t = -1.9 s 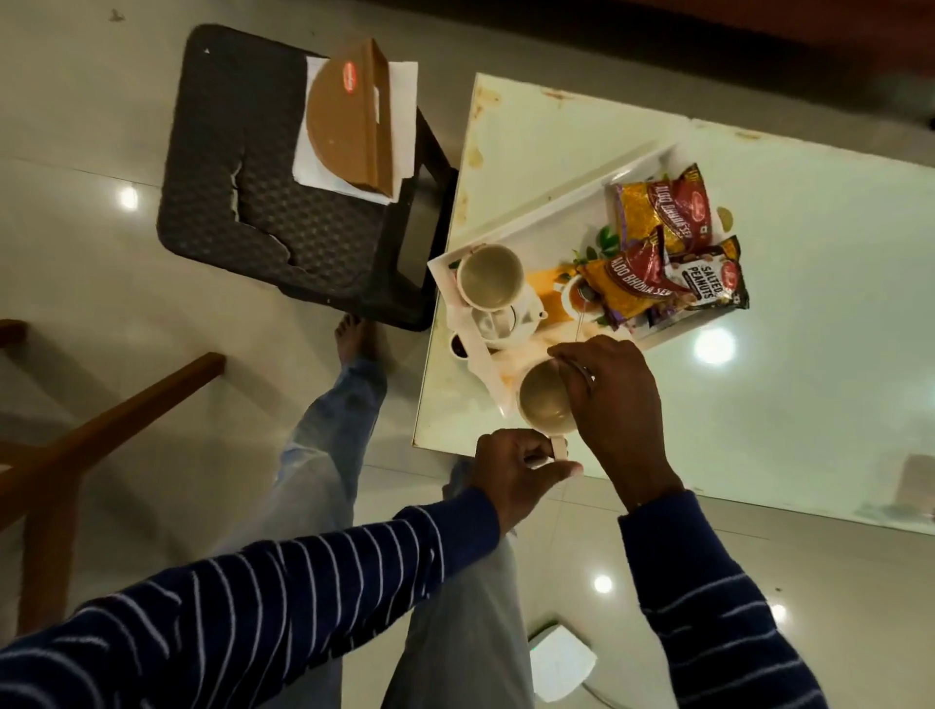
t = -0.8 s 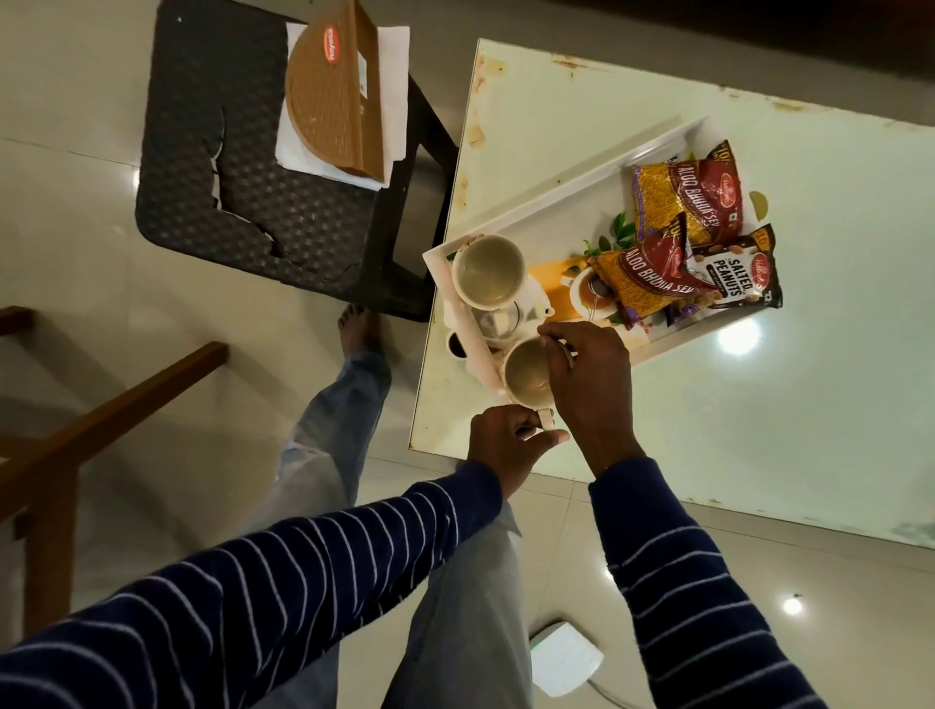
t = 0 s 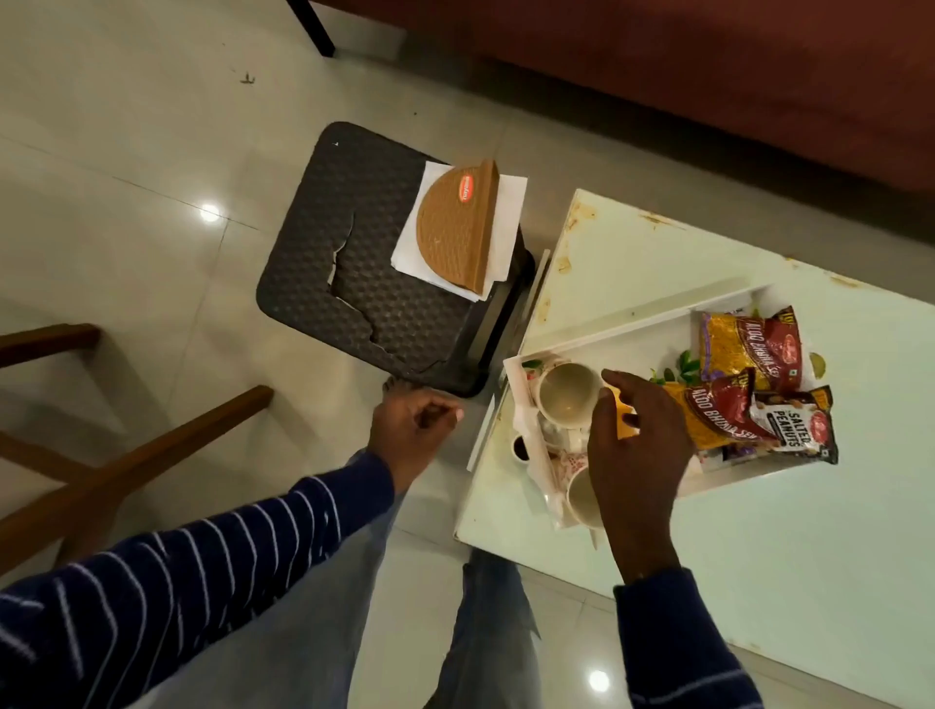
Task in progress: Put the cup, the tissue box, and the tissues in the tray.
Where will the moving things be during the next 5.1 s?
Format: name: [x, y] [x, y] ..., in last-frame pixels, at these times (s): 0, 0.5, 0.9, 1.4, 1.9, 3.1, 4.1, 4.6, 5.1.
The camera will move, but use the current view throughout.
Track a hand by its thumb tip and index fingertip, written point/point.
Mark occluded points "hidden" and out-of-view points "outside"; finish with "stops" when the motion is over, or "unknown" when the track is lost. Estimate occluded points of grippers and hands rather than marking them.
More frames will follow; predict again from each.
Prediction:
brown tissue holder: [457, 227] [457, 227] [465, 216] [512, 209] [671, 389] [631, 411] [650, 404] stops
left hand: [456, 411]/[455, 404] [427, 249]/[416, 244] [427, 230]/[432, 239] [445, 182]/[437, 164] [628, 378]/[654, 302] [616, 383]/[647, 355] [581, 304]/[579, 266] [424, 230]/[396, 215] [421, 233]/[394, 215]
right hand: [602, 392]/[603, 371] [441, 262]/[465, 222] [431, 257]/[469, 211] [532, 227]/[550, 204] [726, 422]/[721, 397] [633, 454]/[667, 436] [667, 433]/[705, 417] [491, 258]/[508, 244] [492, 240]/[503, 252]

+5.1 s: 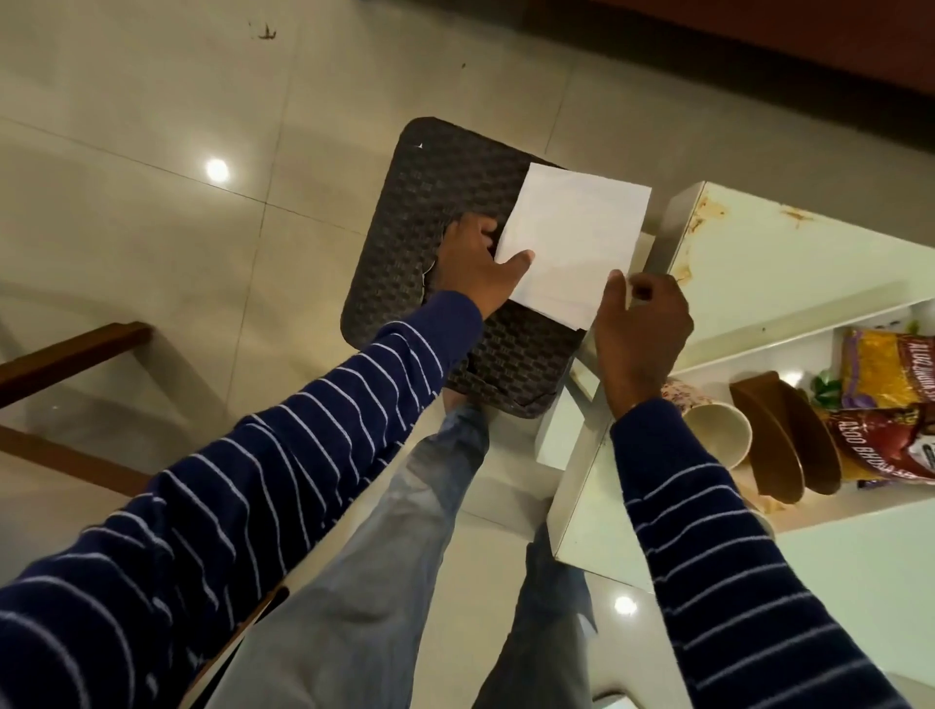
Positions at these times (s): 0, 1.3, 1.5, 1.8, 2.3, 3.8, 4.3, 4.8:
floral mug: [763, 523] [763, 523] [763, 523] [763, 523] [763, 523] [763, 523] [763, 523] [720, 524]
brown tissue holder: [785, 436] [785, 436] [785, 436] [785, 436] [785, 436] [785, 436] [785, 436] [771, 448]
white tissues: [573, 244] [554, 310] [581, 326] [664, 403] [796, 471] [787, 424] [787, 424] [777, 418]
left hand: [529, 253]/[491, 229] [523, 302]/[530, 289] [540, 320]/[554, 304] [622, 352]/[639, 364] [774, 415]/[782, 427] [646, 473]/[638, 477] [637, 472]/[642, 472] [638, 475]/[645, 463]
right hand: [622, 267]/[628, 274] [577, 318]/[586, 294] [607, 346]/[607, 323] [688, 421]/[672, 405] [815, 547]/[839, 528] outside outside outside

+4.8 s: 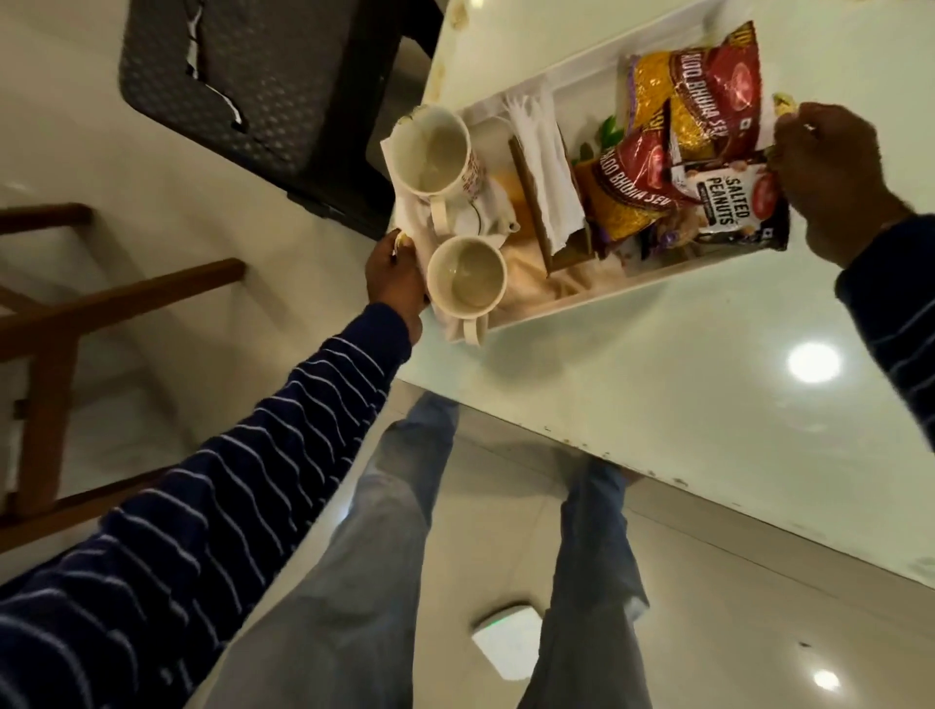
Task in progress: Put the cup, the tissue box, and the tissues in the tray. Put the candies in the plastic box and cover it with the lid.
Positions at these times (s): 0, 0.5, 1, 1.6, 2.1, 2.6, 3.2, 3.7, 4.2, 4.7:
floral mug: [469, 278] [530, 278] [706, 298] [672, 301] stops
brown tissue holder: [545, 209] [640, 222] [835, 283] [817, 278] stops
white tissues: [546, 168] [653, 180] [892, 252] [846, 254] stops
white serving tray: [581, 175] [679, 205] [875, 289] [823, 275] stops
left hand: [406, 242]/[423, 238] [481, 220]/[501, 230] [667, 218]/[657, 252] [651, 219]/[635, 216] [850, 343]/[793, 296] outside outside outside outside outside
right hand: [779, 119]/[757, 138] outside/[905, 203] outside outside outside outside outside outside outside outside

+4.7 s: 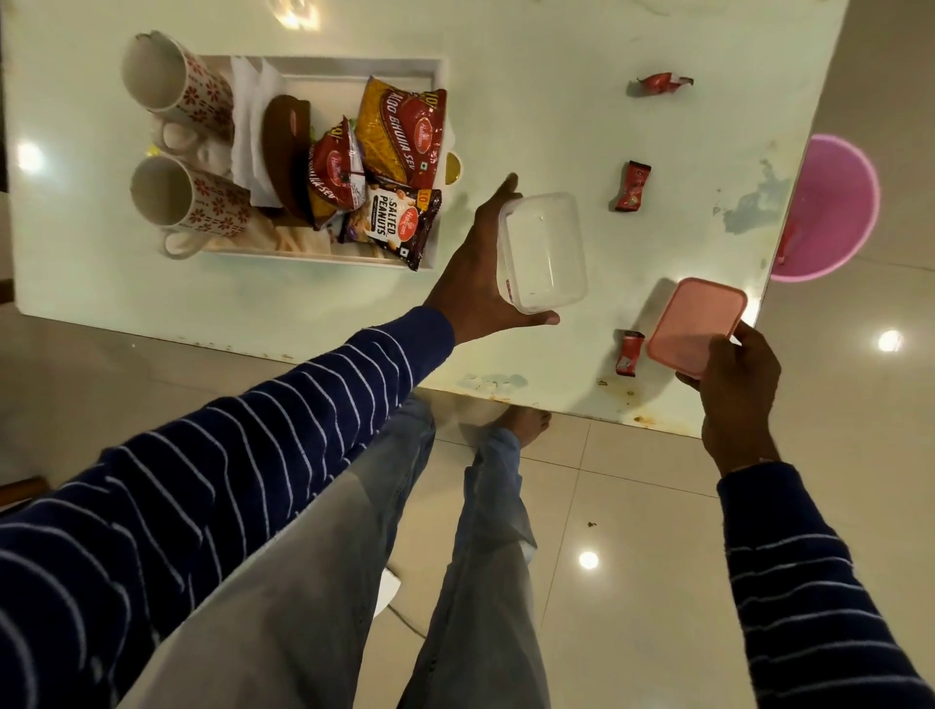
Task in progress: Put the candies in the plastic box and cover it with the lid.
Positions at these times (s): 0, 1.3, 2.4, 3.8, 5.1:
clear plastic box: [544, 253] [503, 237] [516, 223] [525, 254] [495, 267]
pink lid: [697, 326] [678, 319] [678, 319] [678, 319] [521, 255]
red wrapped candy: [630, 352] [577, 267] [521, 211] [537, 240] [513, 253]
red wrapped candy: [631, 186] [631, 186] [572, 206] [534, 271] [516, 289]
red wrapped candy: [663, 83] [663, 83] [663, 83] [530, 270] [515, 278]
left hand: [561, 320]/[506, 189] [517, 299]/[476, 193] [537, 276]/[494, 179] [540, 313]/[504, 208] [514, 319]/[471, 208]
right hand: [719, 340]/[720, 320] [565, 259]/[589, 238] [554, 243]/[555, 230] [617, 272]/[647, 268] [527, 307]/[533, 258]

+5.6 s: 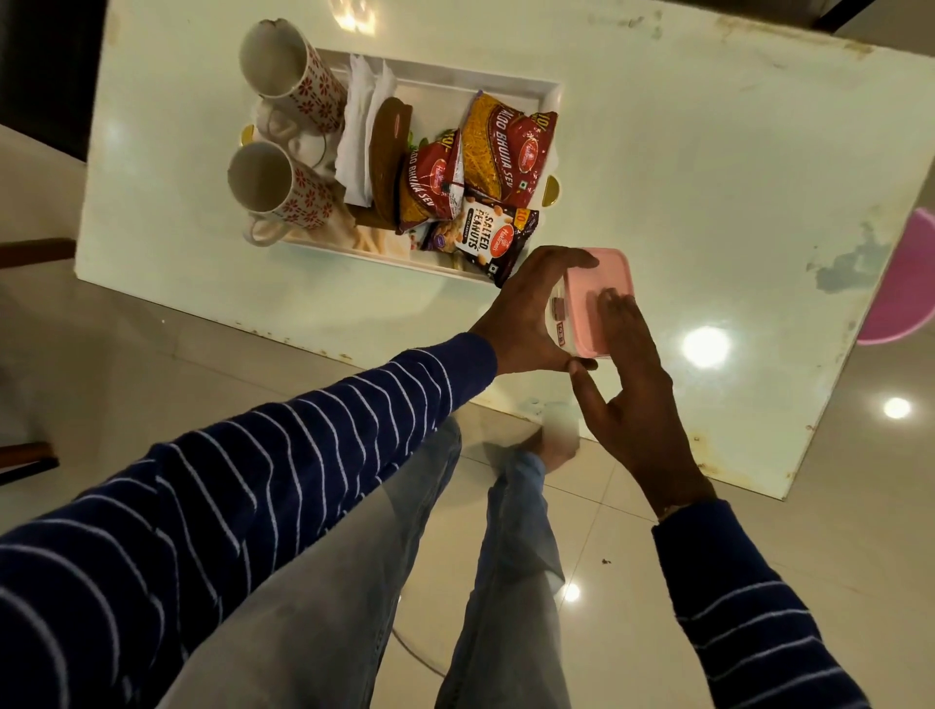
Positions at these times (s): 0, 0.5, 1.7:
clear plastic box: [576, 308] [557, 322] [613, 291]
pink lid: [599, 300] [581, 316] [615, 286]
left hand: [592, 363]/[580, 267] [575, 381]/[570, 294] [528, 311]/[527, 289]
right hand: [573, 366]/[604, 309] [574, 365]/[580, 333] [665, 250]/[643, 257]

